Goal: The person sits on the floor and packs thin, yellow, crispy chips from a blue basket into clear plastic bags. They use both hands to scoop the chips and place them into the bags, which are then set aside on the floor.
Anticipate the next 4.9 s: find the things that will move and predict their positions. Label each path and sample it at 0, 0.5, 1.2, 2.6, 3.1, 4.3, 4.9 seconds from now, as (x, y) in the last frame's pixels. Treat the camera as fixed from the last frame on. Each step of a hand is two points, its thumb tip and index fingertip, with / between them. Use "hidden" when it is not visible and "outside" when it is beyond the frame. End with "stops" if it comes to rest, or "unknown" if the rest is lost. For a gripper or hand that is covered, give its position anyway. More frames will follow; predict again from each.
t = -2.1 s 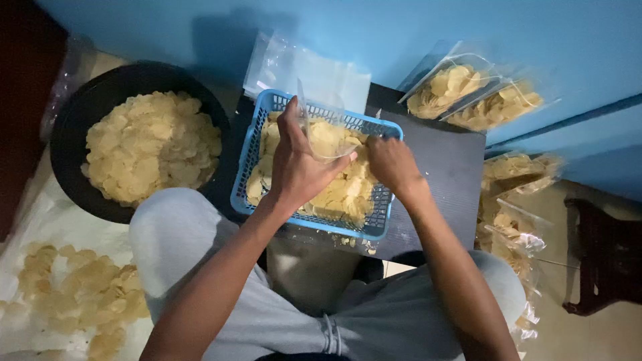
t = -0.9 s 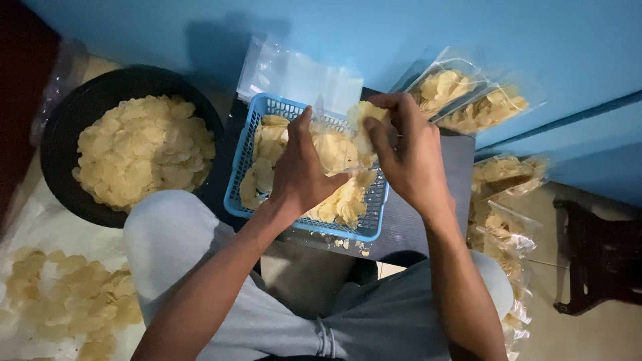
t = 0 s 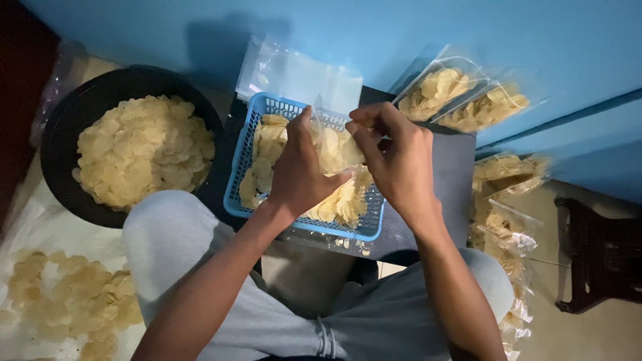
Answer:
clear plastic bag of chips: (336, 145) (332, 147) (310, 132) (336, 149) (339, 151) (326, 143) (311, 135)
handful of yellow chips: hidden hidden hidden (352, 128) (340, 136) hidden hidden
left hand: (348, 173)/(309, 105) (349, 174)/(309, 105) (326, 150)/(260, 83) (347, 183)/(308, 105) (346, 184)/(316, 107) (339, 169)/(300, 99) (330, 157)/(270, 85)
right hand: (357, 128)/(354, 118) (351, 137)/(341, 129) (356, 150)/(355, 152) (364, 126)/(370, 118) (351, 138)/(347, 134) (353, 130)/(329, 104) (345, 166)/(339, 153)

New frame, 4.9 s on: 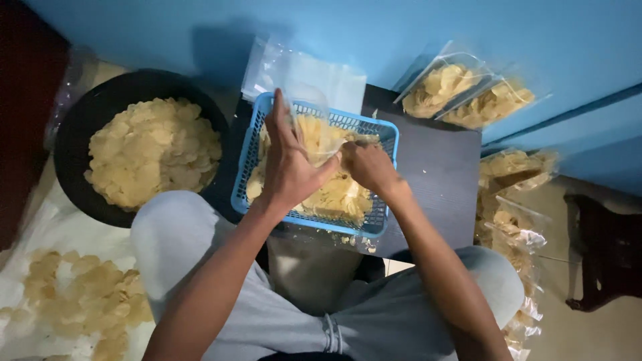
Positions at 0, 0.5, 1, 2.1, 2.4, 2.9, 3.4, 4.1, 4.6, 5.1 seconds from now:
clear plastic bag of chips: (316, 132) (333, 141) (343, 147) (341, 147) (341, 147) (316, 130) (307, 128) (346, 146) stops
handful of yellow chips: hidden hidden hidden hidden hidden hidden hidden (386, 125) (373, 133) (368, 124)
left hand: (335, 154)/(275, 85) (347, 172)/(302, 97) (347, 178)/(314, 102) (351, 177)/(321, 104) (351, 178)/(316, 103) (332, 150)/(268, 84) (327, 150)/(264, 88) (349, 177)/(321, 105) stops
right hand: (349, 164)/(344, 151) (367, 131)/(377, 128) (357, 118)/(380, 108) (358, 130)/(355, 99) (359, 120)/(351, 117) (371, 158)/(369, 158) (352, 156)/(353, 150) (371, 128)/(381, 136) (372, 137)/(384, 153) (366, 124)/(357, 110)

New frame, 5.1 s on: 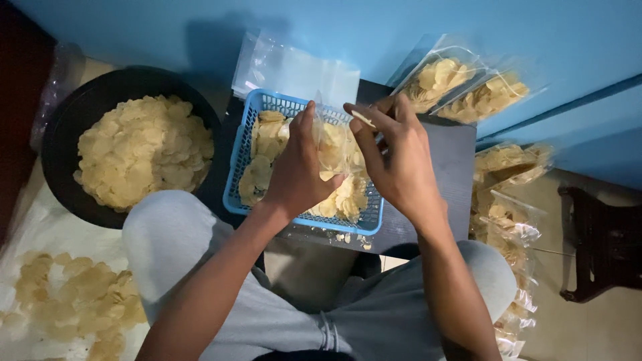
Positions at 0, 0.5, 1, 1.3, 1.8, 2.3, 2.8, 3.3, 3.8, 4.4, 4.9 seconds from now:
clear plastic bag of chips: (335, 144) (331, 145) (331, 143) (329, 143) (322, 137) (308, 135) (322, 140) (336, 148) (335, 144) (337, 144) (329, 136)
left hand: (343, 176)/(313, 101) (342, 177)/(312, 103) (344, 174)/(310, 100) (344, 174)/(312, 104) (337, 165)/(303, 97) (329, 154)/(261, 92) (344, 173)/(286, 92) (355, 183)/(308, 103) (353, 182)/(311, 104) (351, 178)/(309, 103) (345, 167)/(295, 105)
right hand: (358, 121)/(348, 106) (333, 124)/(346, 121) (357, 144)/(345, 127) (350, 152)/(344, 142) (331, 174)/(327, 147) (366, 142)/(368, 142) (364, 156)/(366, 153) (364, 128)/(370, 119) (359, 144)/(355, 121) (367, 140)/(341, 129) (412, 213)/(406, 208)

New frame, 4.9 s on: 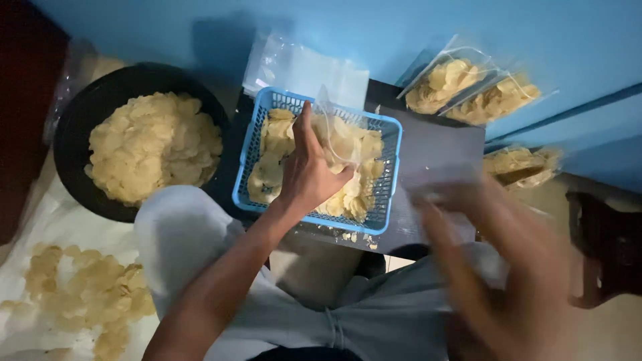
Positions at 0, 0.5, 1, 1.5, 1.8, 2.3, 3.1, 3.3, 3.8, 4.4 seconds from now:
clear plastic bag of chips: (338, 136) (331, 132) (332, 112) (335, 124) (338, 126) (338, 125) (339, 123) (338, 124) (355, 138) (361, 143)
left hand: (353, 167)/(306, 105) (345, 159)/(296, 86) (341, 146)/(305, 62) (344, 159)/(312, 78) (345, 159)/(313, 81) (345, 161)/(311, 83) (345, 161)/(312, 82) (345, 159)/(312, 81) (357, 173)/(330, 88) (362, 175)/(343, 100)
right hand: (425, 213)/(418, 207) outside (332, 187)/(337, 167) (364, 163)/(365, 154) (376, 163)/(380, 167) (352, 168)/(358, 170) (347, 181)/(349, 179) (345, 193)/(345, 178) (400, 129)/(404, 110) (379, 128)/(380, 121)

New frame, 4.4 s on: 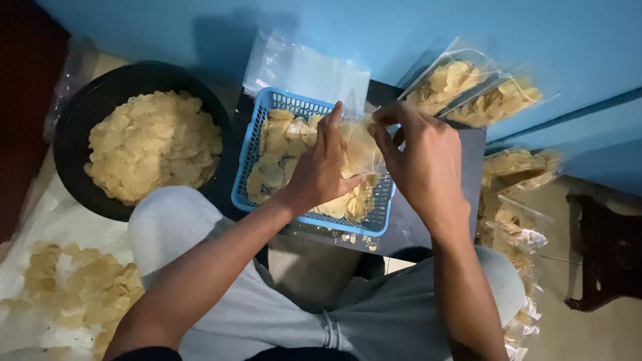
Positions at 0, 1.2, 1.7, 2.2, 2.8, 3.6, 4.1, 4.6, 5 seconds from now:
clear plastic bag of chips: (360, 143) (365, 141) (335, 120) (341, 119) (323, 122) (326, 138) (341, 138) (339, 136) (344, 140)
handful of yellow chips: hidden hidden hidden hidden hidden hidden (410, 120) (399, 137) (414, 129)
left hand: (361, 175)/(343, 100) (365, 186)/(329, 123) (297, 108)/(301, 112) (303, 111)/(300, 109) (299, 92)/(291, 96) (296, 110)/(303, 115) (310, 110)/(316, 121) (305, 114)/(289, 136) (305, 121)/(285, 142)
right hand: (378, 129)/(379, 122) (392, 151)/(384, 151) (391, 150)/(405, 127) (381, 181)/(371, 121) (349, 142)/(337, 122) (368, 175)/(368, 171) (409, 131)/(425, 135) (389, 145)/(404, 148) (401, 128)/(395, 130)

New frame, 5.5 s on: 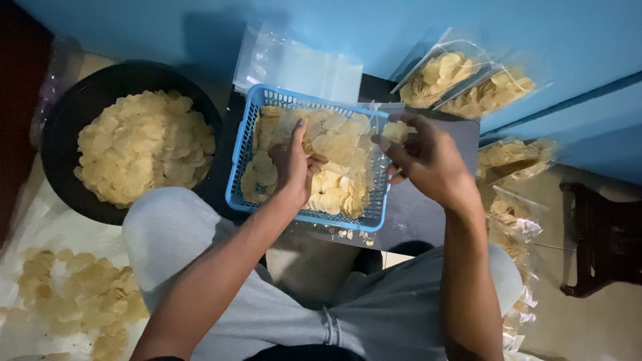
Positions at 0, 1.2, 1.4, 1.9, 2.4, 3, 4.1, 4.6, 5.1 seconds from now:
clear plastic bag of chips: (339, 138) (361, 144) (364, 144) (347, 141) (334, 131) (329, 132) (346, 142) stops
handful of yellow chips: hidden hidden hidden hidden hidden hidden (402, 111) (390, 115) (378, 130)
left hand: (303, 120)/(291, 141) (320, 120)/(344, 151) (365, 177)/(334, 113) (352, 172)/(324, 109) (351, 155)/(307, 94) (350, 160)/(299, 101) (360, 176)/(327, 111) stops
right hand: (385, 146)/(389, 127) (375, 139)/(378, 141) (393, 119)/(394, 129) (384, 177)/(377, 153) (408, 118)/(396, 104) (354, 180)/(356, 174) (404, 117)/(413, 112) (387, 122)/(401, 128) (386, 138)/(394, 144)

